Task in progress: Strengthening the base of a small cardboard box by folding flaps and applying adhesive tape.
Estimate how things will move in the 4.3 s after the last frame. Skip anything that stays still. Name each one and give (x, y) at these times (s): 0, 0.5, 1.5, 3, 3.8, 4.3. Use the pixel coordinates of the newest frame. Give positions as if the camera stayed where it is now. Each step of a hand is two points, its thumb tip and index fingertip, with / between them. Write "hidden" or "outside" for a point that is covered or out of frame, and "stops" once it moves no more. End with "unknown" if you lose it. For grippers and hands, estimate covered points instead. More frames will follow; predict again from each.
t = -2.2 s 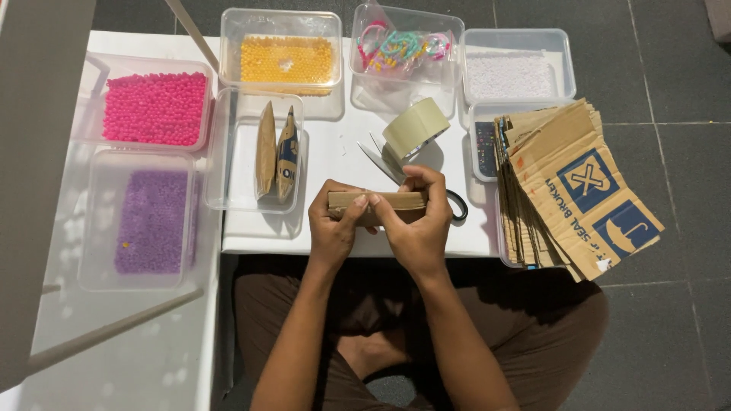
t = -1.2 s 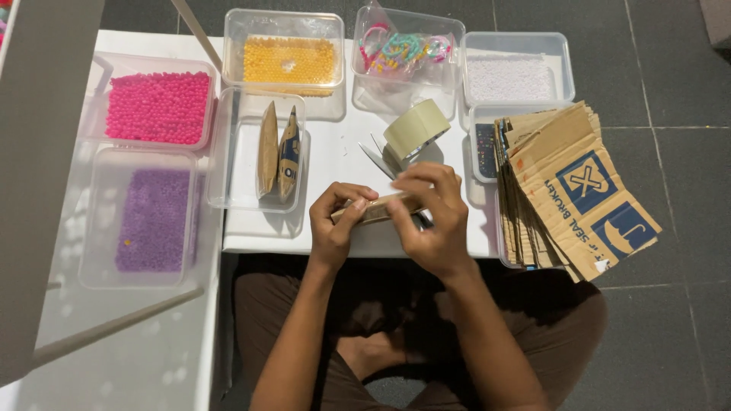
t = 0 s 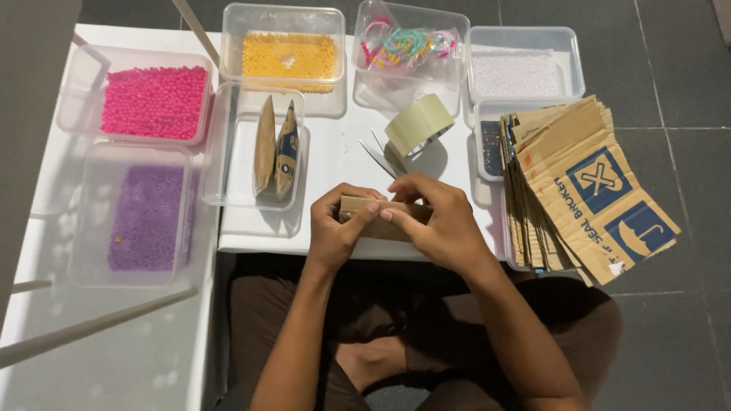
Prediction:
small brown cardboard box: (384, 218) (389, 220) (390, 214) (413, 204) stops
roll of clear tape: (419, 126) (419, 126) (419, 126) (412, 177) (429, 154) (425, 157)
left hand: (382, 205)/(377, 204) (385, 202)/(380, 204) (384, 195)/(351, 179) (377, 201)/(397, 147) (403, 163)/(395, 153) (386, 159)/(389, 163)
right hand: (386, 217)/(389, 193) (390, 215)/(393, 207) (420, 173)/(428, 153) (467, 165)/(431, 148) (464, 156)/(453, 132) (461, 157)/(452, 134)

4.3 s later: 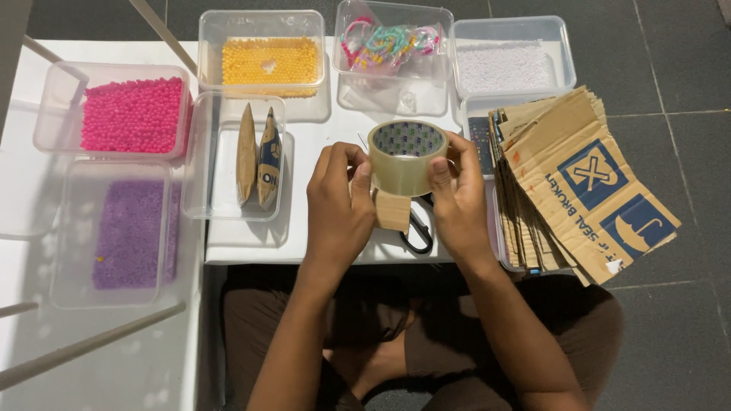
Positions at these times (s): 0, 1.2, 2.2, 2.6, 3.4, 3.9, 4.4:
roll of clear tape: (407, 156) (415, 165) (373, 137) (364, 130) (369, 125) (346, 105) (359, 108)
black-handled scissors: (413, 208) (413, 208) (400, 193) (399, 190) (400, 194) (419, 180) (386, 219)
left hand: (363, 161)/(367, 165) (355, 169)/(360, 178) (326, 132)/(304, 109) (317, 132)/(291, 113) (323, 131)/(292, 111) (299, 120)/(263, 106) (304, 115)/(267, 102)
right hand: (439, 155)/(432, 131) (467, 140)/(425, 138) (408, 226)/(407, 190) (408, 224)/(399, 196) (413, 226)/(406, 184) (400, 215)/(420, 165) (393, 257)/(379, 242)

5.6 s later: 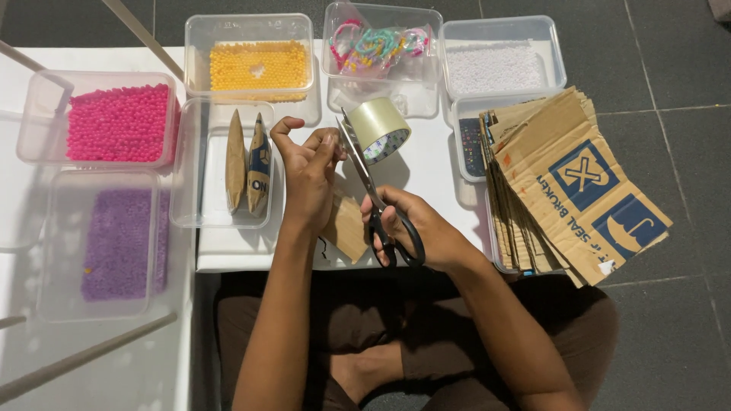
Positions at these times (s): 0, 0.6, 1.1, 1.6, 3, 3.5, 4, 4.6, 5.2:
small brown cardboard box: (345, 226) (345, 226) (345, 226) (345, 226) (344, 222) (340, 220) (335, 208) (332, 215) (334, 217)
roll of clear tape: (377, 130) (379, 135) (397, 125) stops
black-handled scissors: (376, 202) (380, 204) (399, 196) (395, 195) (385, 183) stops
cut strip of clear tape: hidden (332, 148) (314, 157) (336, 181) (377, 186) (366, 190) (378, 183) (378, 186) (366, 193)
left hand: (330, 136)/(300, 121) (319, 133)/(291, 122) (318, 145)/(291, 136) (343, 186)/(315, 164) (346, 215)/(348, 188) (345, 222)/(324, 186) (337, 220)/(278, 189) (344, 212)/(309, 182) (341, 229)/(293, 167)
right hand: (388, 203)/(365, 212) (372, 215)/(368, 211) (388, 231)/(407, 198) (394, 203)/(388, 192) (387, 190)/(382, 180) (351, 225)/(361, 157) (355, 218)/(423, 133) (355, 215)/(403, 140) (421, 216)/(365, 192)

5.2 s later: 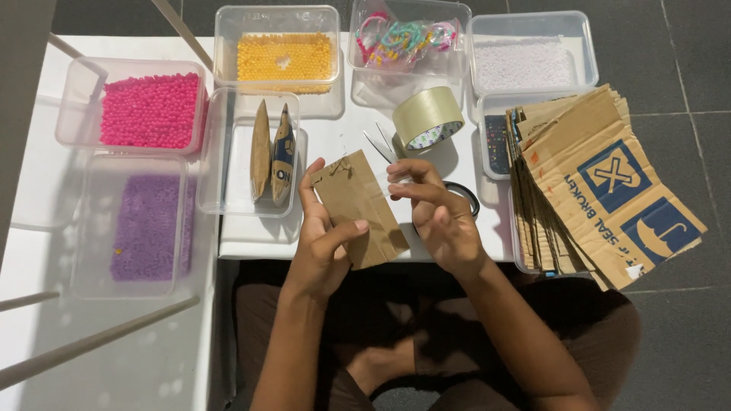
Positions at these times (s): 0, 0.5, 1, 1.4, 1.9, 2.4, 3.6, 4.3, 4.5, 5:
small brown cardboard box: (359, 209) (349, 186) (341, 182) (334, 178) (332, 178) (330, 178) (345, 177) (348, 180) (347, 181) (342, 186)
cut strip of clear tape: (388, 187) (382, 191) (373, 207) (365, 213) (363, 213) (362, 214) (377, 216) (381, 219) stops
left hand: (361, 223)/(316, 162) (362, 223)/(332, 160) (366, 227)/(329, 150) (357, 226)/(321, 143) (351, 233)/(319, 147) (345, 221)/(317, 145) (376, 218)/(336, 147) (380, 221)/(337, 151) (380, 222)/(333, 153) (374, 228)/(324, 157)
right hand: (444, 212)/(388, 187) (447, 211)/(385, 191) (436, 216)/(372, 204) (437, 217)/(368, 208) (439, 213)/(368, 208) (439, 213)/(367, 212) (385, 204)/(387, 210) (390, 202)/(398, 217) (387, 203)/(398, 215) (388, 208)/(404, 213)

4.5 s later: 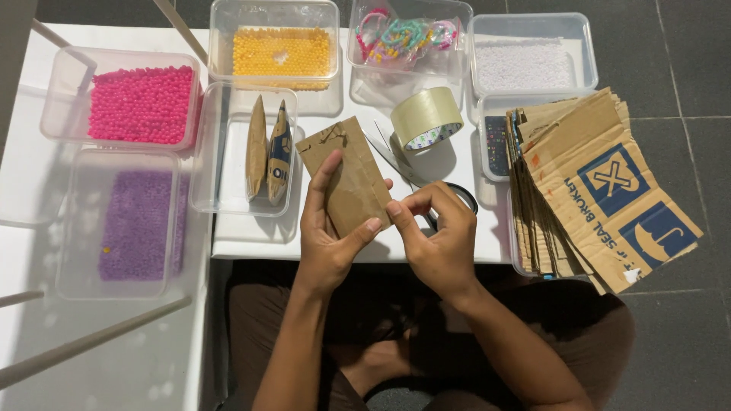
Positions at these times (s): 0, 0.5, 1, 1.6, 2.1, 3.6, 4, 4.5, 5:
small brown cardboard box: (347, 179) (343, 184) (356, 191) (345, 185) (360, 184) (352, 184) (355, 186) (370, 199) (370, 199)
roll of clear tape: (426, 119) (426, 119) (426, 119) (426, 119) (426, 119) (424, 140) (430, 142) (418, 151) (417, 156)
left hand: (381, 221)/(334, 150) (375, 227)/(324, 154) (377, 242)/(322, 154) (363, 230)/(315, 142) (381, 215)/(357, 150) (368, 204)/(361, 152) (370, 203)/(363, 153) (400, 156)/(389, 143) (384, 157)/(383, 158)
right hand: (389, 202)/(399, 214) (389, 207)/(404, 212) (404, 223)/(367, 200) (394, 214)/(375, 198) (451, 167)/(466, 129) (427, 165)/(444, 142) (434, 172)/(457, 131) (428, 180)/(435, 144) (416, 180)/(420, 151)

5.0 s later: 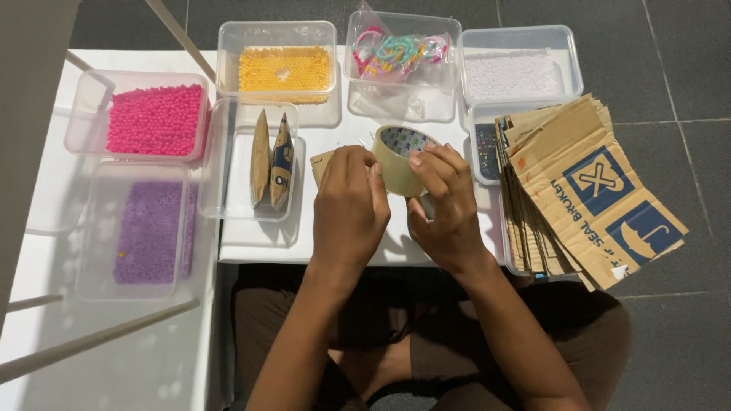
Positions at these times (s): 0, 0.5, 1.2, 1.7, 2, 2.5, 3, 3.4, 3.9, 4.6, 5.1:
roll of clear tape: (404, 160) (410, 166) (413, 172) (423, 177) (424, 175) (425, 170) (389, 143) (380, 138) (373, 129) (385, 128) (400, 134)
black-handled scissors: (415, 203) (415, 203) (415, 203) (415, 203) (415, 203) (415, 203) (415, 203) (411, 190) (426, 183) (385, 239) (389, 240)
left hand: (375, 162)/(374, 163) (362, 165)/(369, 169) (361, 172)/(371, 181) (357, 175)/(366, 183) (355, 171)/(362, 179) (356, 166)/(361, 173) (331, 153)/(340, 161) (323, 150)/(331, 154) (313, 144)/(320, 148) (320, 141)/(326, 148) (331, 145)/(339, 151)
right hand: (407, 183)/(408, 156) (395, 198)/(439, 131) (422, 186)/(435, 138) (452, 177)/(434, 136) (460, 175)/(432, 137) (463, 168)/(440, 134) (423, 195)/(433, 152) (418, 226)/(419, 187) (419, 217)/(434, 151) (400, 291)/(385, 264) (391, 281)/(381, 254)

